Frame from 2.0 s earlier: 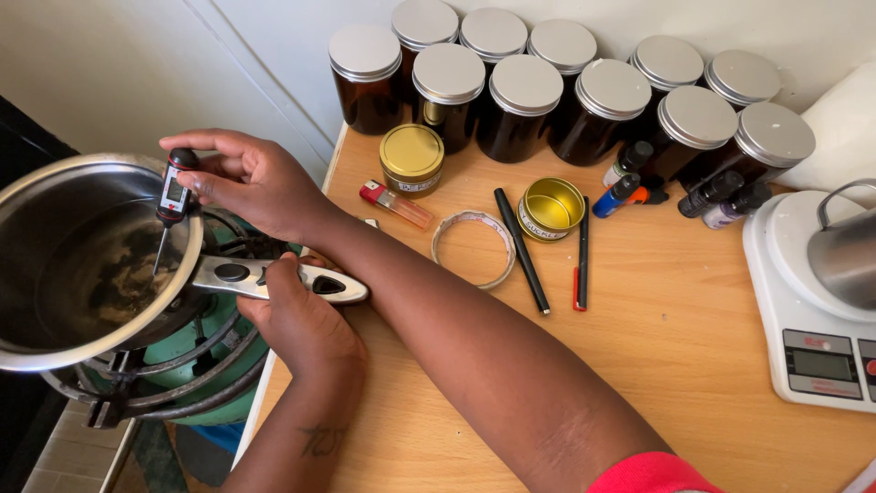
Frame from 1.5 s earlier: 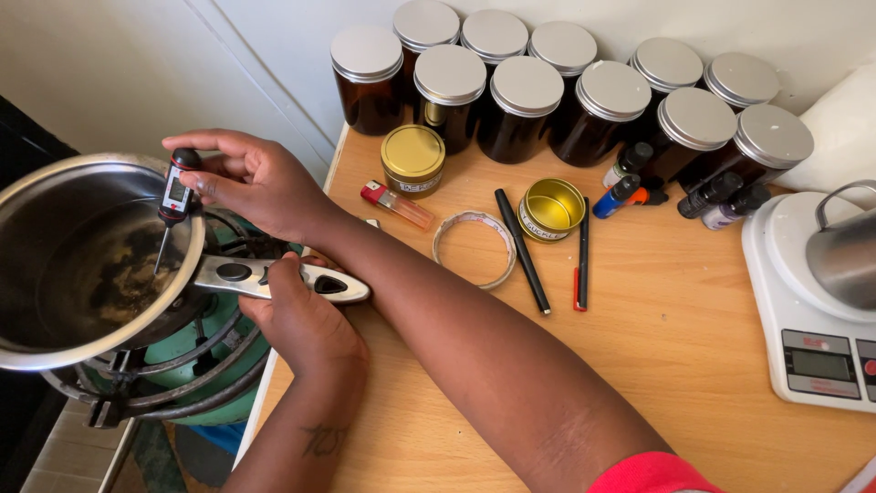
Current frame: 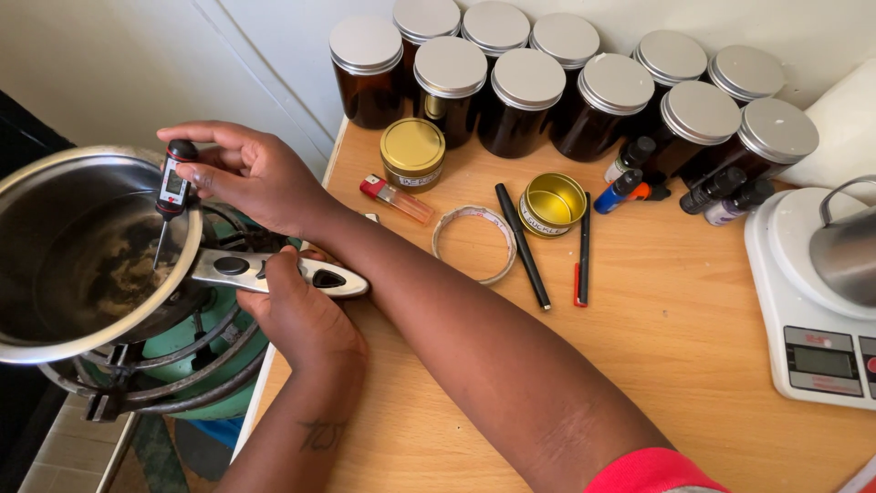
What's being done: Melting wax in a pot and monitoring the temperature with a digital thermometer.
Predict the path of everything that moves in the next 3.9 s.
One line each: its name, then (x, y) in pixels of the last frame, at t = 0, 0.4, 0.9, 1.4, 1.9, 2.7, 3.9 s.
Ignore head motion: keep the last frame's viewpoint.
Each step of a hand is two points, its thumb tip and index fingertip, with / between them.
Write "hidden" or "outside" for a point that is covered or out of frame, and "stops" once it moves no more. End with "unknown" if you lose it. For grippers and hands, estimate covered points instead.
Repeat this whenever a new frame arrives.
left hand: (285, 249)/(235, 257) (284, 250)/(236, 256) (284, 251)/(236, 258) (285, 249)/(236, 256) (283, 250)/(236, 257) (286, 249)/(247, 255) (284, 253)/(257, 252)

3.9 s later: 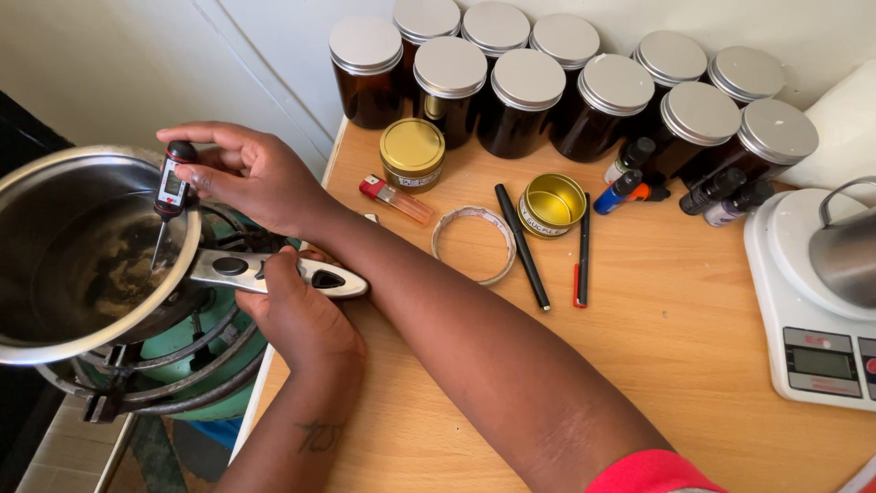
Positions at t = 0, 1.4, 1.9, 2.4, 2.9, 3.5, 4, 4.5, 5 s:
left hand: (284, 252)/(257, 252) (284, 250)/(237, 255) (284, 249)/(235, 260) (283, 248)/(234, 258) (283, 249)/(238, 255) (283, 251)/(239, 256) (285, 252)/(258, 251) stops

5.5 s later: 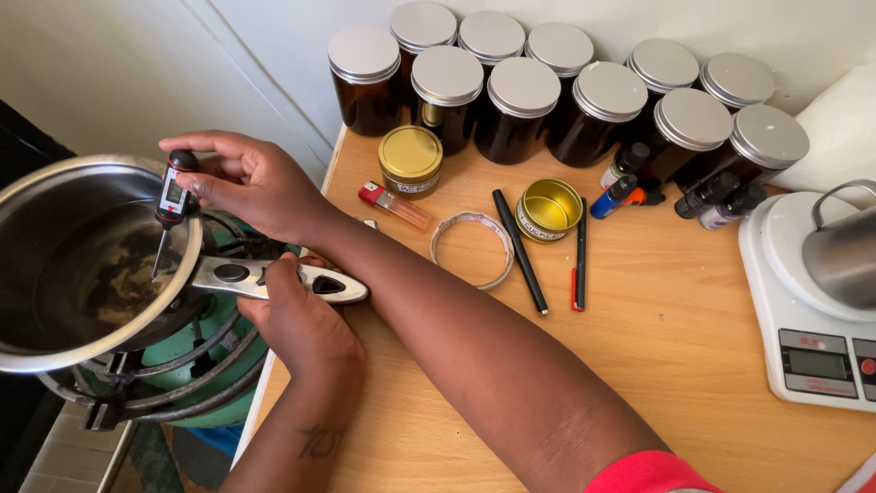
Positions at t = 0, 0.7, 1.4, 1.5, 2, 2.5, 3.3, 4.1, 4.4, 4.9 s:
left hand: (284, 257)/(251, 262) (282, 256)/(234, 270) (284, 256)/(235, 271) (284, 255)/(236, 270) (283, 256)/(235, 268) (283, 255)/(239, 263) (285, 259)/(260, 259) stops

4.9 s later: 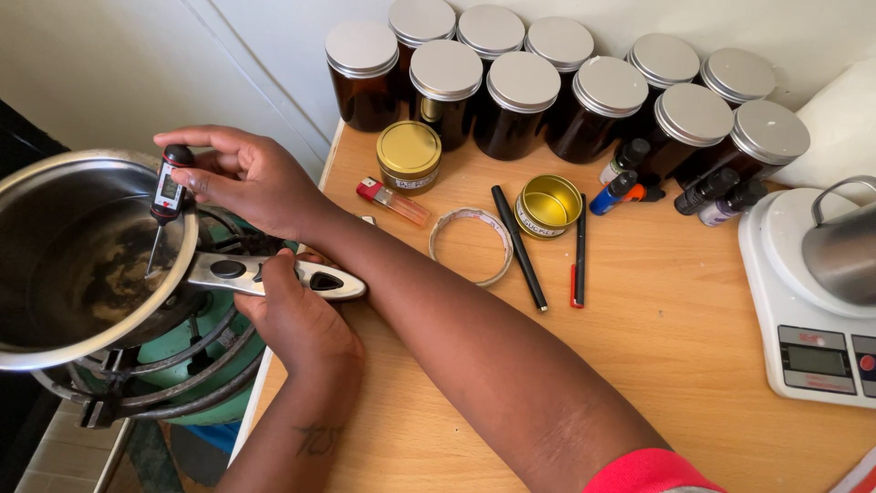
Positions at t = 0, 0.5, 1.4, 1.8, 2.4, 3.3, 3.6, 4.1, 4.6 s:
digital probe thermometer: (170, 192) (169, 190) (169, 190) (169, 190) (172, 178) (260, 259) (257, 297) (227, 306) (245, 315)
left hand: (281, 256)/(256, 255) (282, 256)/(258, 257) (283, 256)/(258, 256) (282, 255)/(256, 256) (282, 257)/(241, 262) (279, 242)/(236, 240) (280, 245)/(243, 229) (274, 253)/(234, 226) (267, 258)/(258, 239)
right hand: (177, 175)/(155, 140) (175, 173)/(154, 140) (177, 175)/(155, 140) (176, 173)/(153, 140) (178, 161)/(167, 116) (308, 259)/(272, 162) (296, 299)/(278, 226) (276, 299)/(245, 256) (290, 298)/(252, 271)

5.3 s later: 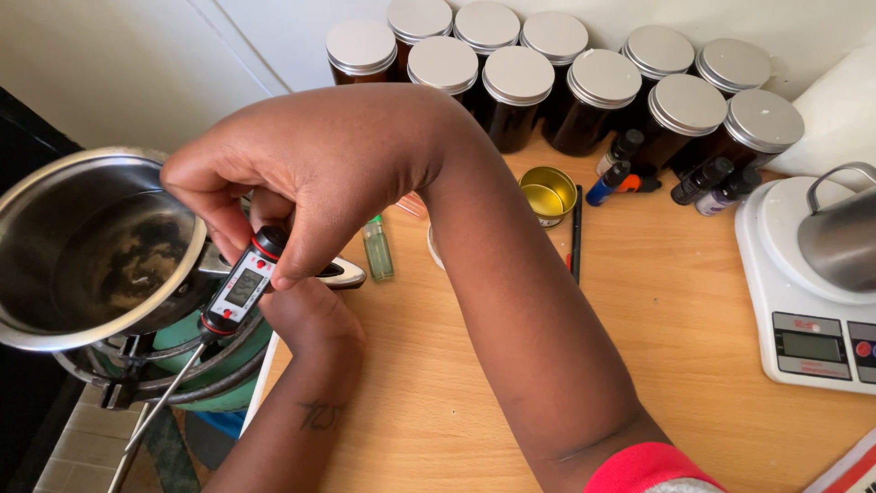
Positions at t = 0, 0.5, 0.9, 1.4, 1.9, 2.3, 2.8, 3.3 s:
digital probe thermometer: (242, 289) (230, 290) (128, 161) (209, 116) (191, 173) (193, 171) stops
left hand: (285, 257)/(285, 246) (278, 251)/(261, 235) (287, 247)/(270, 253) (285, 244)/(267, 248) (289, 242)/(250, 243) (290, 244)/(254, 246) (289, 244)/(249, 250) (288, 244)/(248, 251)
right hand: (289, 277)/(247, 247) (277, 280)/(236, 247) (168, 139)/(150, 94) (229, 96)/(229, 82) (195, 164)/(193, 125) stops

